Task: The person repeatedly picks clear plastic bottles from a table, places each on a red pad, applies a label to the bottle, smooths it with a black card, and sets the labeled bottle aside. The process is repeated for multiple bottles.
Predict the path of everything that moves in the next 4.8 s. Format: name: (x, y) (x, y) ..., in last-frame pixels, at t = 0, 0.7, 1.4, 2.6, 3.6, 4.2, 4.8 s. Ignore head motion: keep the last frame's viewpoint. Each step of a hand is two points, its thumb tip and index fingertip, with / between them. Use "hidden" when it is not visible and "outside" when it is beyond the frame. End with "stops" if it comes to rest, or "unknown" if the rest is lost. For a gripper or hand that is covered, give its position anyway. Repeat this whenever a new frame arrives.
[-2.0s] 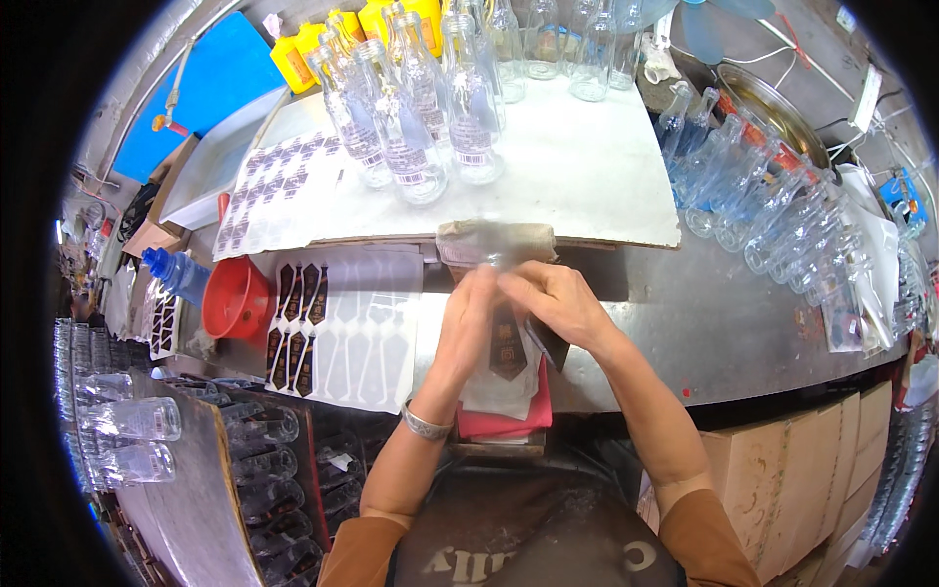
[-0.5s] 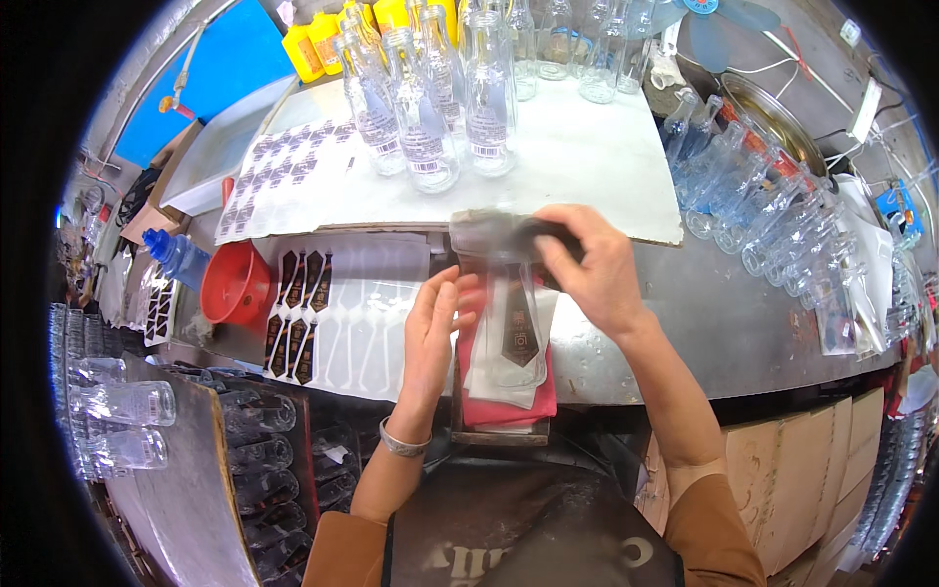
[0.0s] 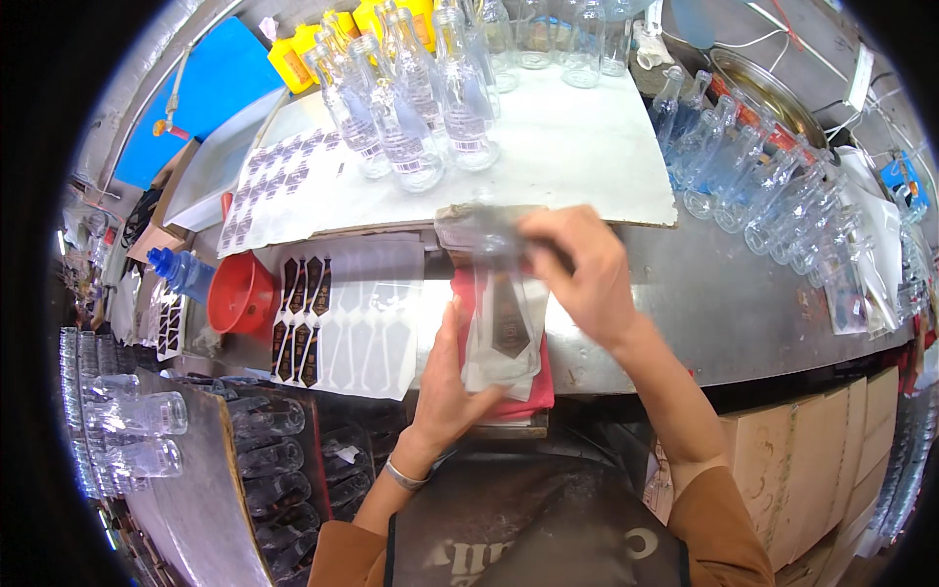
black card: (537, 247) (536, 253) (577, 378) (581, 388) (591, 382) (539, 383) (550, 382)
purple-print barcode label: hidden hidden hidden (248, 249) (228, 276) (491, 284) (494, 309)
left hand: (504, 383)/(445, 300) (513, 380)/(458, 300) (518, 382)/(474, 311) (248, 251)/(250, 249) (229, 264)/(232, 268) (487, 318)/(502, 292) (493, 334)/(492, 277)
right hand: (535, 254)/(527, 228) (538, 270)/(531, 247) (548, 365)/(549, 347) (563, 375)/(561, 355) (568, 376)/(568, 339) (509, 382)/(532, 331) (524, 379)/(535, 332)

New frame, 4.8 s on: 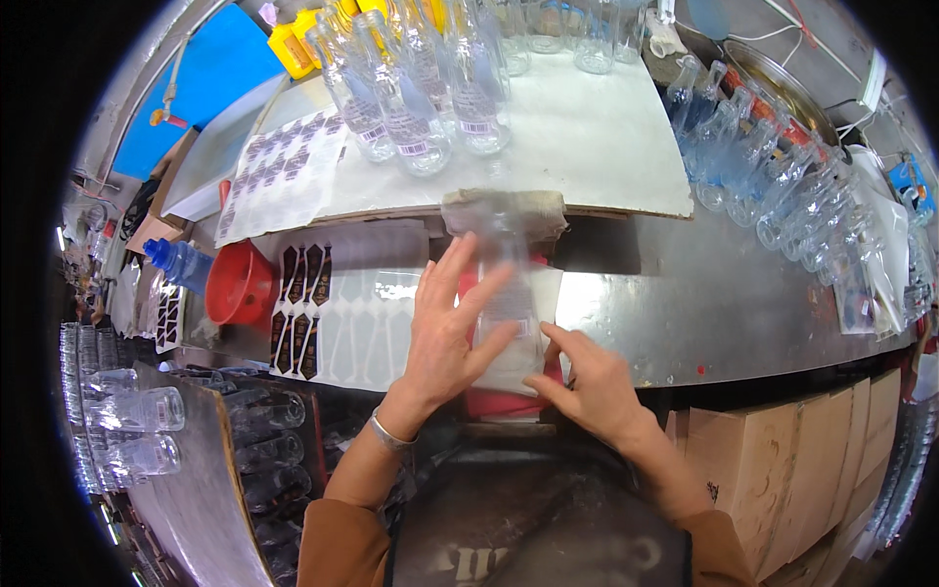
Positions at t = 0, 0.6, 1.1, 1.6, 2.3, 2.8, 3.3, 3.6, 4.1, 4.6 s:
black card: (562, 376) (561, 372) (559, 372) (562, 371) (555, 371) (555, 372) (565, 294) (543, 304) (508, 234) (496, 390)
purple-print barcode label: (506, 298) (514, 303) (513, 300) (516, 302) (510, 303) (510, 303) (513, 307) (516, 303) (538, 296) (512, 305)
left hand: (504, 324)/(505, 265) (495, 320)/(499, 270) (493, 317)/(497, 266) (499, 322)/(502, 272) (496, 325)/(502, 274) (499, 327)/(501, 274) (501, 327)/(503, 276) (509, 352)/(479, 274) (526, 373)/(448, 288) (503, 377)/(448, 297)
right hand: (535, 373)/(548, 323) (522, 314)/(530, 283) (523, 310)/(531, 280) (527, 309)/(531, 281) (524, 309)/(530, 283) (526, 310)/(528, 283) (580, 280)/(568, 265) (543, 323)/(529, 301) (516, 269)/(515, 254) (511, 362)/(510, 349)

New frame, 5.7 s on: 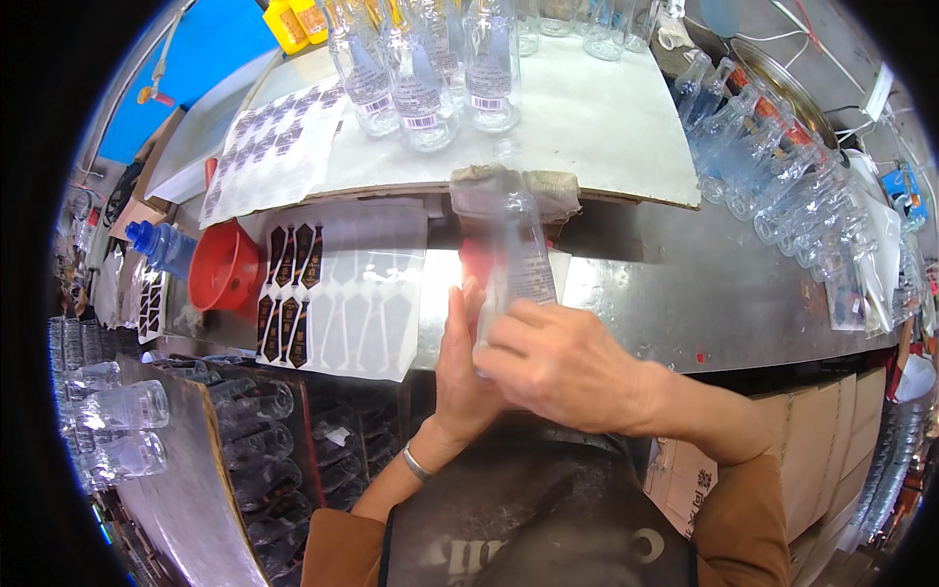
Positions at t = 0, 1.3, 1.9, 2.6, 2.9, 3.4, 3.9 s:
clear bottle: (519, 264) (539, 285) (584, 65) (542, 42) stops
clear bottle: (556, 15) (556, 15) (556, 15) (556, 15) (556, 15) outside (654, 200)
black card: hidden (611, 339) (627, 48) outside outside (632, 31) (750, 199)
purple-print barcode label: (531, 279) hidden (580, 88) (538, 64) stops
left hand: (530, 362)/(453, 286) (562, 343)/(508, 245) (504, 316)/(472, 255) (477, 293)/(458, 252) (462, 280)/(431, 256) (469, 279)/(439, 249) (520, 323)/(477, 233)
right hand: (515, 350)/(510, 334) (559, 268)/(554, 213) outside outside outside outside (685, 72)/(668, 56)

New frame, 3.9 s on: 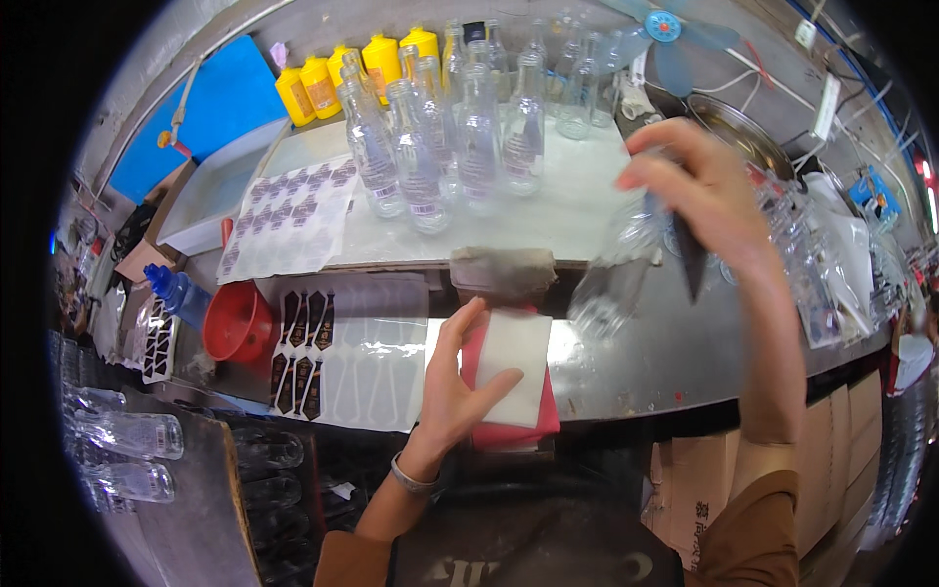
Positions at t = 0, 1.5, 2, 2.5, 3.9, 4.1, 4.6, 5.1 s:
clear bottle: (619, 264) (516, 325) (518, 329) (518, 329) (501, 331) stops
black card: (690, 252) (566, 431) (602, 420) (608, 423) (553, 410) (557, 410) (569, 410) (562, 420)
black tie-shaped label: (324, 324) (324, 324) (338, 320) (374, 373) (515, 347) stops
left hand: (515, 373)/(479, 299) (526, 410)/(491, 349) (388, 361)/(352, 338) (403, 426)/(374, 383) (514, 384)/(514, 358) (507, 353)/(509, 293) (510, 369)/(491, 291) (510, 361)/(509, 302)
right hand: (632, 162)/(622, 147) (546, 390)/(547, 351) (596, 363)/(588, 347) (603, 368)/(595, 355) (525, 411)/(538, 357) (527, 412)/(540, 355) (546, 369)/(543, 336) (526, 365)/(530, 332)

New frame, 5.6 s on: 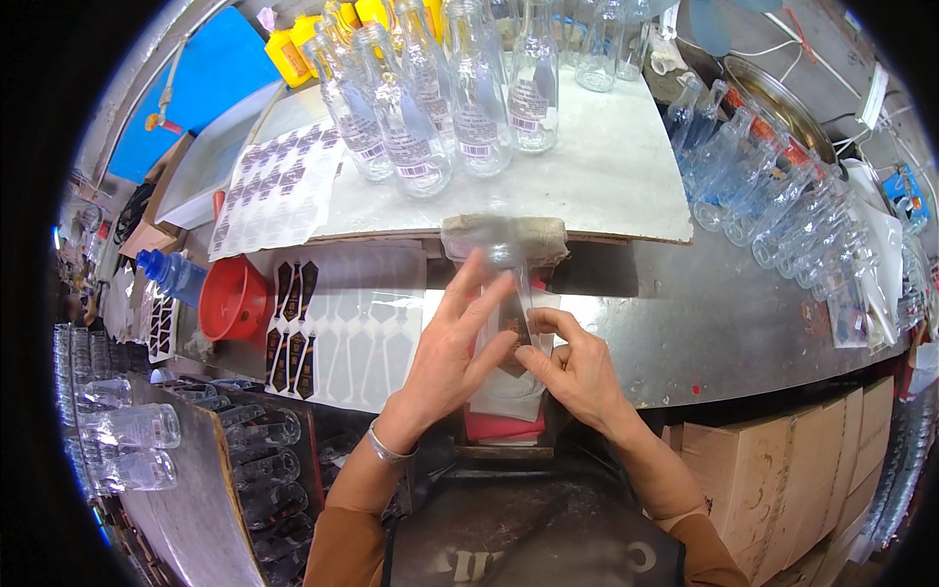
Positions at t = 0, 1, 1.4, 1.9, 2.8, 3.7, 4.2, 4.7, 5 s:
black card: (559, 414) (565, 412) (567, 409) (566, 412) (535, 233) (565, 347) (571, 351) (553, 277) (510, 318)
left hand: (508, 338)/(509, 275) (496, 355)/(480, 292) (492, 320)/(492, 265) (502, 321)/(502, 266) (504, 323)/(474, 251) (506, 328)/(496, 264) (504, 321)/(492, 259) (501, 340)/(468, 267) (515, 406)/(469, 317)
right hand: (521, 353)/(535, 316) (529, 354)/(536, 315) (535, 352)/(535, 319) (533, 354)/(535, 316) (539, 227)/(526, 198) (549, 295)/(513, 256) (551, 290)/(526, 244) (566, 268)/(552, 243) (526, 339)/(501, 324)

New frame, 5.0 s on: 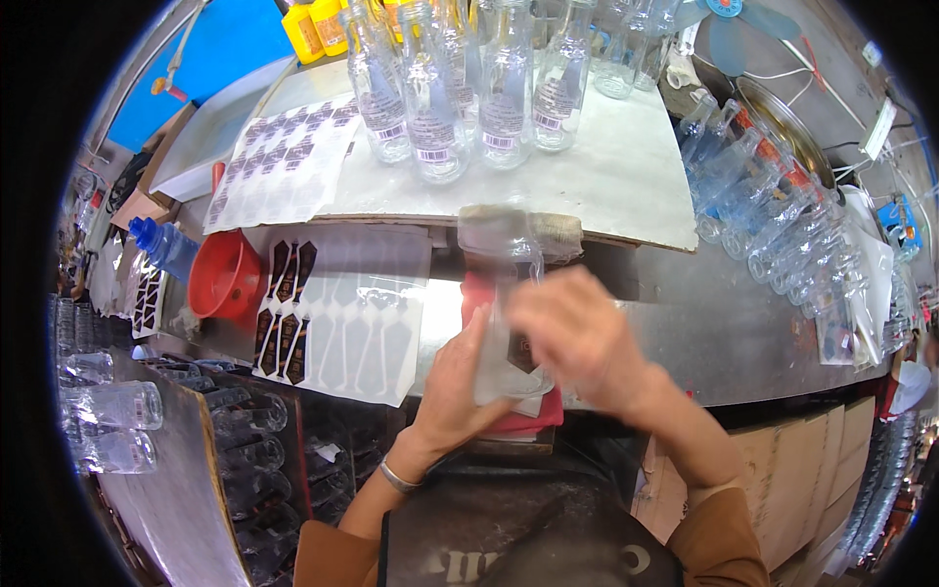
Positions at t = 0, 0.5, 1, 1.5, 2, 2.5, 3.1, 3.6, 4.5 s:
black card: (525, 311) (520, 375) (540, 298) (578, 389) (565, 416) (566, 412) (555, 280) (555, 268) (555, 246)
black tie-shaped label: (521, 338) (534, 316) (518, 329) stops
left hand: (516, 402)/(477, 308) (519, 395)/(481, 312) (500, 395)/(489, 316) (501, 398)/(484, 317) (509, 350)/(483, 288) (504, 342)/(485, 286) (482, 314)/(479, 275) (470, 255)/(482, 258) (491, 277)/(492, 259)
right hand: (538, 333)/(518, 316) (518, 389)/(510, 372) (545, 307)/(539, 278) (591, 383)/(577, 367) (529, 355)/(538, 333) (536, 348)/(537, 329) (556, 283)/(548, 249) (520, 438)/(498, 427) (569, 244)/(566, 218)

